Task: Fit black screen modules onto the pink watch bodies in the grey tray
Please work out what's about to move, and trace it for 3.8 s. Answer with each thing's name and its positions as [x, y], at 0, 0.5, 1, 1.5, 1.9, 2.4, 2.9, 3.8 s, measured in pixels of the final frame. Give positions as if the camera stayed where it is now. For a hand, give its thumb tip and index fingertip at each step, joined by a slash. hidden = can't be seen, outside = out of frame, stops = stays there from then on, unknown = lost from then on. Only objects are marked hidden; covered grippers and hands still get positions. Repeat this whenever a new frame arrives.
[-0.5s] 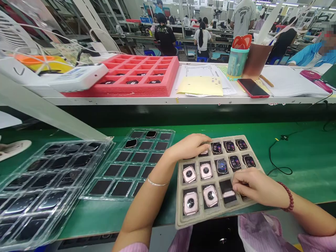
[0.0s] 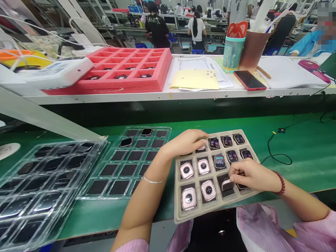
pink smartwatch body: [227, 185] [227, 185] [240, 181] stops
pink smartwatch body: [201, 148] [201, 148] [203, 145] [212, 142] stops
pink smartwatch body: [203, 165] [203, 165] [203, 165] [203, 165] [203, 165] [218, 162] stops
pink smartwatch body: [208, 190] [208, 190] [208, 190] [208, 190] [208, 190] [208, 190] [208, 190] [224, 187]
black charging cable: [277, 157] [277, 156] [262, 143] [269, 138] [268, 140] [274, 152] [277, 149] [278, 159]
left hand: [206, 141]/[211, 138] [197, 152]/[205, 142] [195, 162]/[191, 146] [195, 142]/[200, 141] [195, 147]/[201, 143] [195, 148]/[201, 144] stops
right hand: [230, 178]/[235, 182] [232, 174]/[234, 177] [209, 143]/[213, 146] [215, 134]/[221, 139] [216, 133]/[219, 136] [223, 158]/[226, 162] [220, 157]/[225, 160] [234, 179]/[235, 181]

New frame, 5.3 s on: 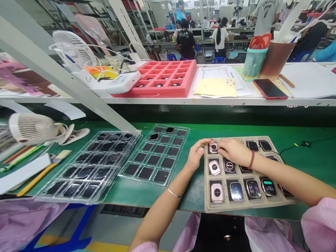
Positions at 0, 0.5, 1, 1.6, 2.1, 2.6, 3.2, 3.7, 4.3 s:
black charging cable: [281, 154] [275, 153] [278, 155] [279, 158] [280, 161] [283, 162] [280, 166] [281, 178] [285, 183]
right hand: [220, 149]/[221, 151] [219, 143]/[223, 148] [217, 142]/[222, 148] [218, 139]/[220, 140] [222, 165]/[224, 168] [220, 157]/[225, 163] [221, 167]/[222, 171] [221, 192]/[228, 200] [220, 185]/[225, 189]

